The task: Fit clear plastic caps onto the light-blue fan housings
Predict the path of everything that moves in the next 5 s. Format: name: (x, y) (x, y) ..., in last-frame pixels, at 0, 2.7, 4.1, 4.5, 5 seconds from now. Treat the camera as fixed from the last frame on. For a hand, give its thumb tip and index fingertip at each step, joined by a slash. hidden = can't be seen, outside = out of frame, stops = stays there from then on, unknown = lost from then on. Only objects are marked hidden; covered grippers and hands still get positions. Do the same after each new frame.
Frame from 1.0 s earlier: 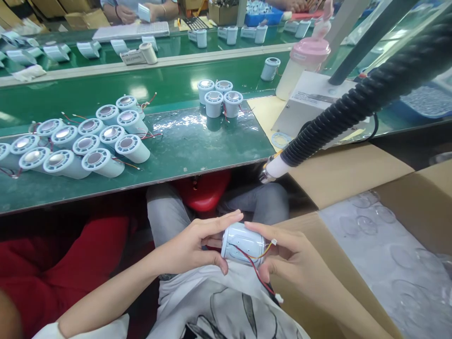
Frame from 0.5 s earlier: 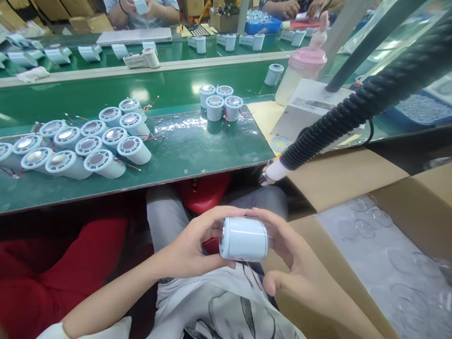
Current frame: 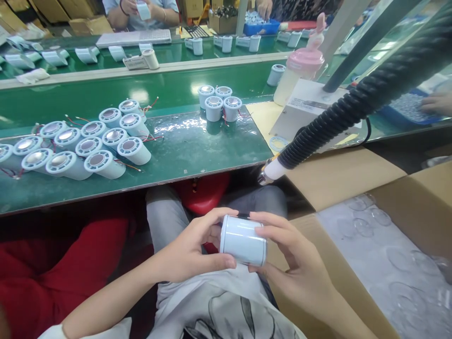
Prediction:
light-blue fan housing with wires: (242, 240) (188, 185) (231, 221) (233, 230) (236, 235)
clear plastic cap: (247, 242) (248, 222) (237, 222) (241, 231) (245, 235)
left hand: (238, 267)/(240, 215) (188, 154)/(203, 174) (231, 242)/(235, 204) (233, 262)/(241, 205) (229, 265)/(243, 211)
right hand: (252, 261)/(256, 229) (246, 228)/(234, 207) (247, 238)/(240, 219) (251, 249)/(247, 219) (253, 251)/(248, 218)

